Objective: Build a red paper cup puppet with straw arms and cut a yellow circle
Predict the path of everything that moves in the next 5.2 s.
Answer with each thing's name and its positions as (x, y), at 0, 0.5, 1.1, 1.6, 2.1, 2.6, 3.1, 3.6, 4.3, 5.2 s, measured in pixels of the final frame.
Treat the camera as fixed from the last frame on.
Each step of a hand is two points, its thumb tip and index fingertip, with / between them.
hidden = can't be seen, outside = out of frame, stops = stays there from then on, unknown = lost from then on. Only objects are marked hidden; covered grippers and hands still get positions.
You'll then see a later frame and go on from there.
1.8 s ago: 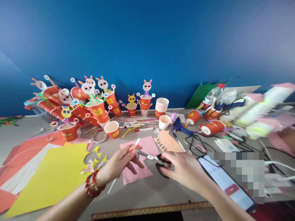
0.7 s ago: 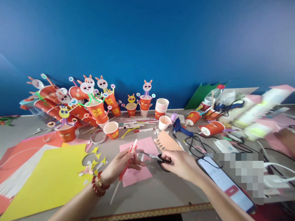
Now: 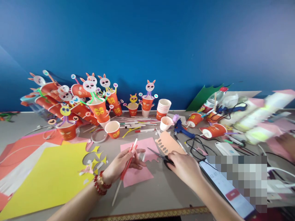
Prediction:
left hand: (136, 149)/(139, 159) (136, 150)/(143, 152) (136, 150)/(142, 154) (135, 150)/(139, 158) (136, 152)/(142, 156) (136, 152)/(139, 161) (135, 151)/(140, 160) (135, 151)/(144, 151) (135, 151)/(139, 161) (135, 151)/(144, 151)
right hand: (171, 162)/(171, 161) (147, 157)/(143, 158) (145, 156)/(145, 159) (145, 158)/(145, 160) (143, 154)/(146, 158) (143, 154)/(145, 156) (144, 159)/(146, 157) (145, 160)/(142, 157) (146, 156)/(144, 157) (146, 157)/(144, 154)

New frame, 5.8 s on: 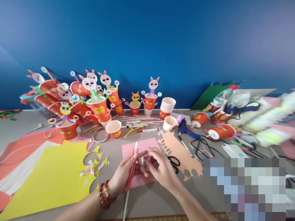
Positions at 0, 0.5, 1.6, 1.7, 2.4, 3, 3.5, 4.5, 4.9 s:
small clear tape roll: (143, 161) (144, 161) (143, 160) (143, 160) (152, 148) (158, 139) stops
left hand: (138, 153)/(147, 154) (139, 154)/(142, 162) (137, 154)/(146, 154) (135, 153)/(144, 153) (133, 156)/(136, 168) (135, 158)/(141, 168) (139, 159)/(147, 174) (136, 158)/(144, 172) (138, 160)/(145, 180)
right hand: (150, 161)/(146, 161) (149, 160)/(149, 164) (148, 164)/(147, 160) (148, 162)/(148, 159) (148, 147)/(145, 146) (143, 158)/(144, 158) (142, 154)/(140, 155) (144, 157)/(146, 157) (143, 157)/(146, 158)

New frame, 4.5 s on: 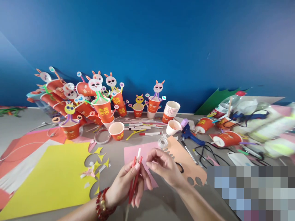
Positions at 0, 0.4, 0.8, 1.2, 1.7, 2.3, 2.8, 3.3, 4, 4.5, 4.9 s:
bunch of red and white straws: (134, 179) (135, 181) (135, 182) (135, 179) (135, 178) (134, 180) (135, 183) (137, 190) (137, 190) (137, 192) (137, 194)
left hand: (139, 162)/(147, 178) (141, 164)/(148, 187) (139, 166)/(145, 188) (139, 163)/(145, 180) (139, 162)/(145, 171) (138, 162)/(144, 177) (139, 167)/(144, 189) (142, 174)/(138, 208) (142, 174)/(142, 210) (140, 178)/(140, 197) (140, 179)/(138, 198)
right hand: (147, 162)/(149, 162) (146, 162)/(149, 163) (146, 165)/(150, 166) (149, 164)/(152, 167) (149, 164)/(152, 167) (148, 163)/(150, 166) (144, 167)/(148, 168) (144, 173)/(146, 174) (146, 174)/(146, 173) (146, 176)/(146, 174) (146, 179)/(145, 175)

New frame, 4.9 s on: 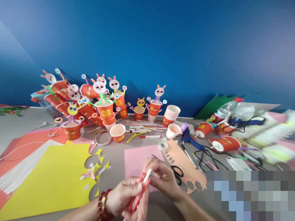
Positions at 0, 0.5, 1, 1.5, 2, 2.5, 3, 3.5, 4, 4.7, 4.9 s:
bunch of red and white straws: (138, 196) (140, 199) (137, 187) (139, 187) (139, 187) (140, 191) (139, 183) (139, 185) stops
left hand: (142, 181)/(139, 201) (147, 186)/(145, 209) (145, 172)/(150, 188) (147, 171)/(154, 182) (148, 172)/(156, 184) (149, 174)/(157, 189) (145, 169)/(150, 173) (142, 165)/(143, 172) (144, 166)/(142, 170) (146, 166)/(142, 169) (143, 165)/(142, 170)
right hand: (148, 181)/(146, 177) (149, 182)/(148, 177) (149, 174)/(146, 175) (147, 171)/(146, 174) (147, 170)/(146, 171) (150, 167)/(146, 170) (148, 163)/(150, 169) (146, 164)/(148, 168) (145, 166)/(146, 168) (147, 164)/(146, 168) (147, 163)/(147, 168)

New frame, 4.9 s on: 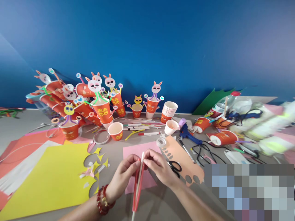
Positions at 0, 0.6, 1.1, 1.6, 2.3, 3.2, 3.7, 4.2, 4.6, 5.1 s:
left hand: (140, 161)/(140, 166) (140, 160)/(138, 165) (141, 161)/(140, 165) (140, 161)/(140, 164) (141, 161)/(140, 164) (143, 162)/(148, 170) (143, 163)/(144, 166) (142, 163)/(141, 168) (142, 162)/(141, 168) (140, 160)/(141, 164)

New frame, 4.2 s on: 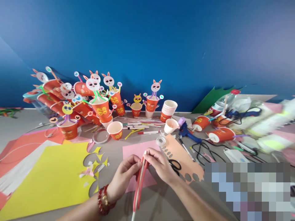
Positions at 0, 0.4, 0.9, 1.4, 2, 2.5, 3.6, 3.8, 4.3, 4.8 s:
bunch of red and white straws: (139, 180) (140, 180) (139, 177) (142, 175) (149, 171) (152, 166) (145, 171) (145, 175) (146, 167) (149, 162)
left hand: (141, 162)/(141, 167) (142, 161)/(141, 166) (140, 159)/(140, 163) (145, 164)/(148, 171) (145, 165)/(144, 171) (144, 163)/(144, 165) (149, 169)/(151, 176) (151, 174)/(148, 180) (144, 162)/(146, 162) (145, 162)/(144, 161)
right hand: (144, 154)/(147, 162) (144, 153)/(146, 162) (141, 159)/(145, 163) (141, 156)/(145, 161) (147, 150)/(150, 157) (152, 145)/(154, 151) (148, 149)/(148, 155) (146, 153)/(148, 158) (149, 148)/(150, 152) (151, 145)/(153, 148)

